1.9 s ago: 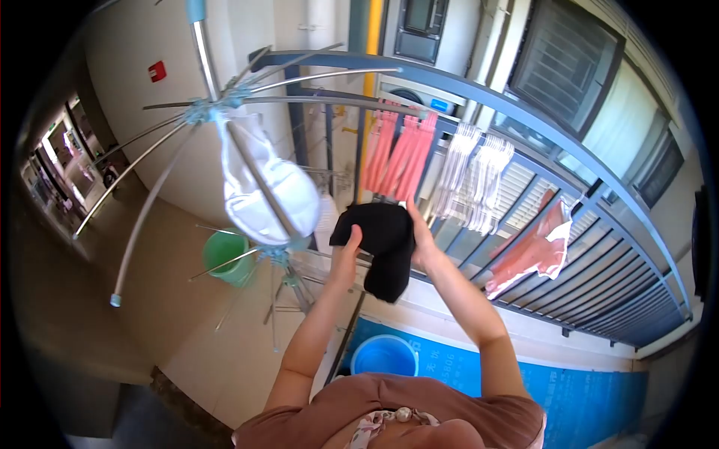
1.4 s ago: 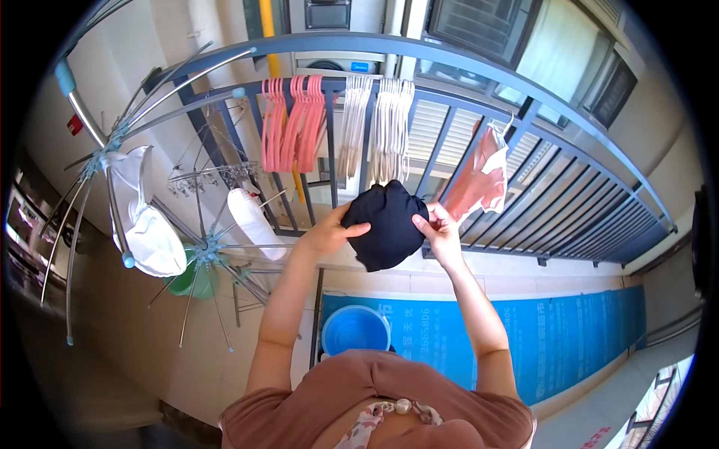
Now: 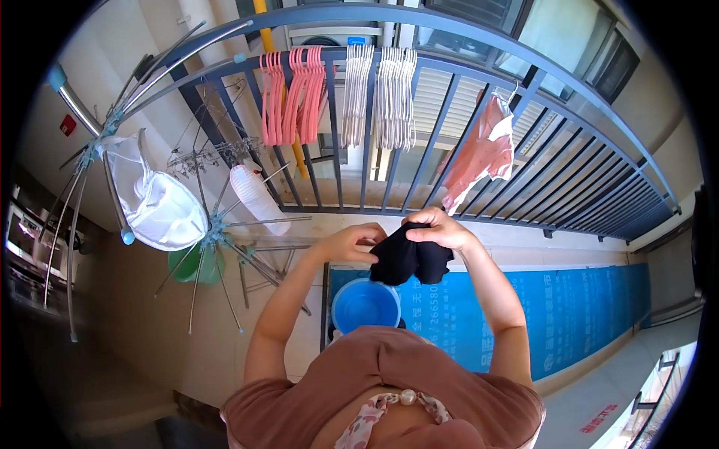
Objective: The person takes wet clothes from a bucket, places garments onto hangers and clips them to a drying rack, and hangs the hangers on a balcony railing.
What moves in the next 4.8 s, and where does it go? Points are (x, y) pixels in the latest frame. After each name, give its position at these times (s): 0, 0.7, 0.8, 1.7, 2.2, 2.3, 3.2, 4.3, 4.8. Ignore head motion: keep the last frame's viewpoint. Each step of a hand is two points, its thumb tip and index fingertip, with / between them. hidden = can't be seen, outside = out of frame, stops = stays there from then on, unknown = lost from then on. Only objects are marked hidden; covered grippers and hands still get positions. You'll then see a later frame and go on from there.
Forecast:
black garment: (409, 257) (388, 225) (401, 228) (411, 199) (417, 170) (419, 181) (320, 294) (334, 222) (354, 231)
white clothes hanger: hidden hidden hidden hidden hidden hidden (409, 104) (444, 191) (415, 203)
left hand: (376, 262)/(384, 248) (357, 178)/(357, 182) (357, 185)/(354, 190) (333, 151)/(326, 157) (330, 160)/(327, 155) (338, 172)/(335, 166) (329, 263)/(333, 257) (336, 184)/(332, 183) (349, 188)/(351, 185)
right hand: (405, 237)/(409, 236) (449, 241)/(453, 242) (458, 228)/(456, 231) (479, 203)/(487, 208) (498, 194)/(500, 193) (500, 198)/(504, 197) (410, 108)/(413, 107) (498, 239)/(485, 239) (479, 231)/(470, 235)

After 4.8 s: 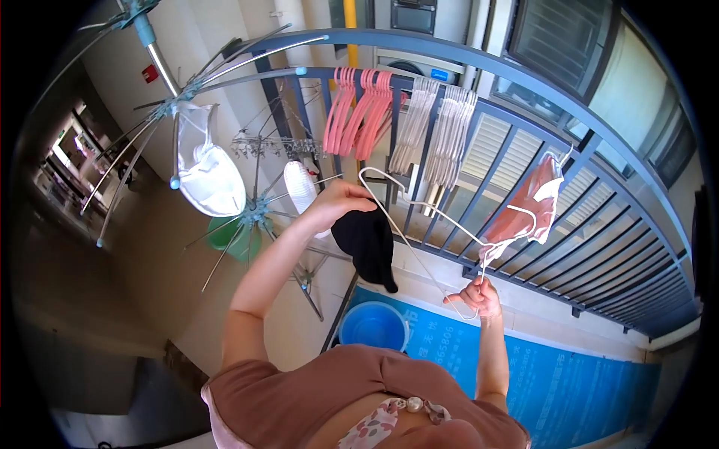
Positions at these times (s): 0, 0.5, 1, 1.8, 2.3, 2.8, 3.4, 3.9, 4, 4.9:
black garment: (366, 245) (343, 271) (305, 306) (251, 299) (271, 292) (345, 256) (389, 254) (378, 262) (379, 259) (381, 241)
white clothes hanger: (435, 238) (398, 252) (310, 294) (240, 300) (265, 288) (370, 230) (413, 241) (400, 253) (402, 254) (405, 217)
small metal clip: hidden hidden hidden (267, 149) (283, 188) (393, 227) (426, 228) (412, 240) (412, 240) (405, 204)
left hand: (372, 205)/(376, 204) (342, 242)/(342, 241) (306, 290)/(307, 288) (237, 312)/(236, 307) (266, 300)/(266, 296) (366, 234)/(362, 231) (415, 227)/(413, 221) (406, 235)/(402, 231) (408, 233)/(403, 229) (399, 201)/(403, 202)
right hand: (488, 282)/(477, 282) (457, 277)/(448, 282) (378, 260)/(375, 263) (269, 145)/(268, 147) (286, 188)/(285, 191) (405, 234)/(405, 227) (432, 235)/(433, 231) (419, 245)/(420, 240) (418, 244)/(420, 240) (404, 264)/(400, 255)

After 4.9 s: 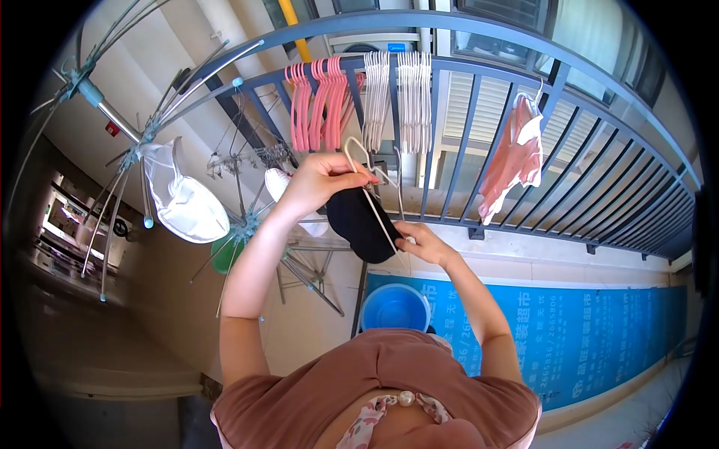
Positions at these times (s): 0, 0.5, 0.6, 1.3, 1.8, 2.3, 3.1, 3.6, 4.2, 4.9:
black garment: (363, 223) (337, 219) (335, 217) (351, 219) (341, 224) (357, 240) (382, 243) (333, 235) (341, 226) (377, 236)
white clothes hanger: (381, 193) (353, 182) (347, 186) (346, 204) (336, 206) (350, 221) (369, 229) (327, 224) (341, 216) (356, 223)
small metal clip: (372, 180) (307, 151) (291, 149) (290, 189) (267, 191) (290, 218) (310, 240) (277, 225) (291, 225) (309, 226)
small metal clip: hidden hidden hidden hidden hidden hidden hidden (246, 164) (309, 186) (394, 230)
left hand: (365, 178)/(370, 178) (299, 142)/(304, 143) (282, 142)/(289, 142) (281, 183)/(286, 181) (258, 189)/(264, 186) (282, 222)/(286, 218) (279, 223)/(286, 224) (241, 164)/(245, 164) (307, 187)/(310, 184) (384, 229)/(388, 223)
right hand: (396, 240)/(390, 233) (388, 247)/(389, 255) (397, 242)/(395, 250) (433, 222)/(421, 216) (430, 231)/(415, 218) (425, 232)/(428, 234) (437, 224)/(437, 221) (387, 227)/(386, 223) (382, 210)/(383, 207) (408, 227)/(403, 216)

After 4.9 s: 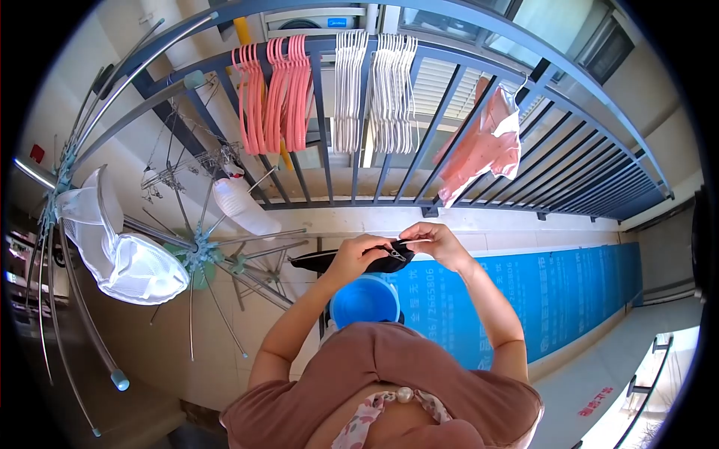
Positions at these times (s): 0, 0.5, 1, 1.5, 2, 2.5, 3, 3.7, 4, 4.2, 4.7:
black garment: (376, 262) (374, 270) (375, 275) (374, 278) (375, 280) (378, 280) (381, 283) (370, 288) (371, 276) (369, 274) (376, 278)
white clothes hanger: (348, 248) (346, 261) (345, 265) (347, 270) (366, 271) (371, 270) (384, 269) (376, 276) (375, 262) (371, 261) (367, 269)
small metal clip: (292, 259) (288, 274) (287, 278) (292, 287) (302, 296) (306, 294) hidden hidden hidden hidden hidden
small metal clip: (395, 254) (392, 262) (395, 266) (388, 261) (387, 258) (389, 259) (394, 259) (395, 242) (388, 239) (385, 238) (392, 248)
left hand: (384, 253)/(388, 245) (384, 265)/(390, 252) (385, 268)/(389, 255) (382, 267)/(384, 253) (374, 261)/(376, 250) (381, 260)/(382, 253) (392, 260)/(389, 257) (397, 249)/(395, 249) (390, 246)/(389, 245) (386, 244)/(385, 243) (386, 254)/(385, 251)
right hand: (411, 248)/(403, 236) (408, 252)/(405, 243) (406, 256)/(406, 253) (401, 256)/(405, 259) (402, 255)/(407, 259) (401, 255)/(406, 257) (401, 259)/(406, 262) (388, 270)/(410, 260) (392, 262)/(402, 253) (382, 267)/(396, 251) (402, 254)/(400, 254)

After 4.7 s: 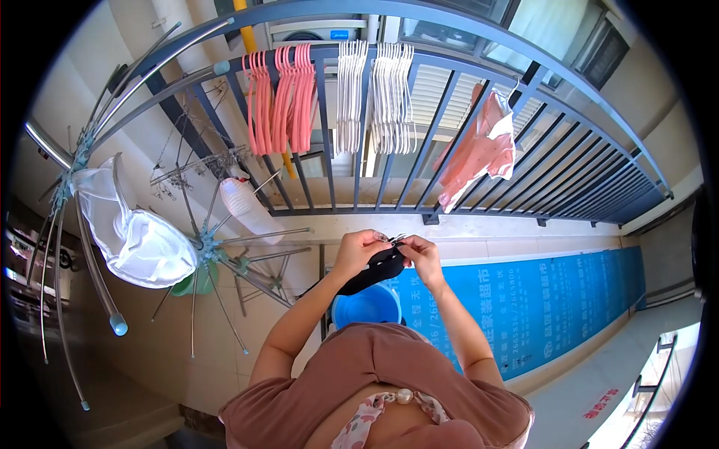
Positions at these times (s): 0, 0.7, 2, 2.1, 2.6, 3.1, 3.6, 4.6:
black garment: (376, 269) (379, 265) (345, 261) (347, 260) (356, 250) (406, 196) (514, 206) (529, 154)
white clothes hanger: (367, 260) (372, 253) (349, 250) (347, 248) (382, 215) (445, 159) (573, 151) (547, 126)
small metal clip: hidden hidden (311, 212) (306, 214) (312, 194) (345, 138) (471, 104) hidden
small metal clip: (391, 240) (386, 242) hidden hidden hidden (513, 263) (594, 264) hidden
left hand: (385, 246)/(385, 243) (375, 237)/(381, 244) (411, 318)/(409, 309) (415, 315)/(411, 306) (438, 309)/(432, 297) (453, 240)/(453, 221) (371, 183)/(371, 166) (556, 357)/(576, 348)
right hand: (401, 247)/(399, 247) (396, 252)/(399, 250) (402, 303)/(399, 309) (408, 295)/(402, 301) (441, 281)/(441, 289) (513, 242)/(513, 246) (607, 236)/(603, 249) (552, 141)/(555, 149)

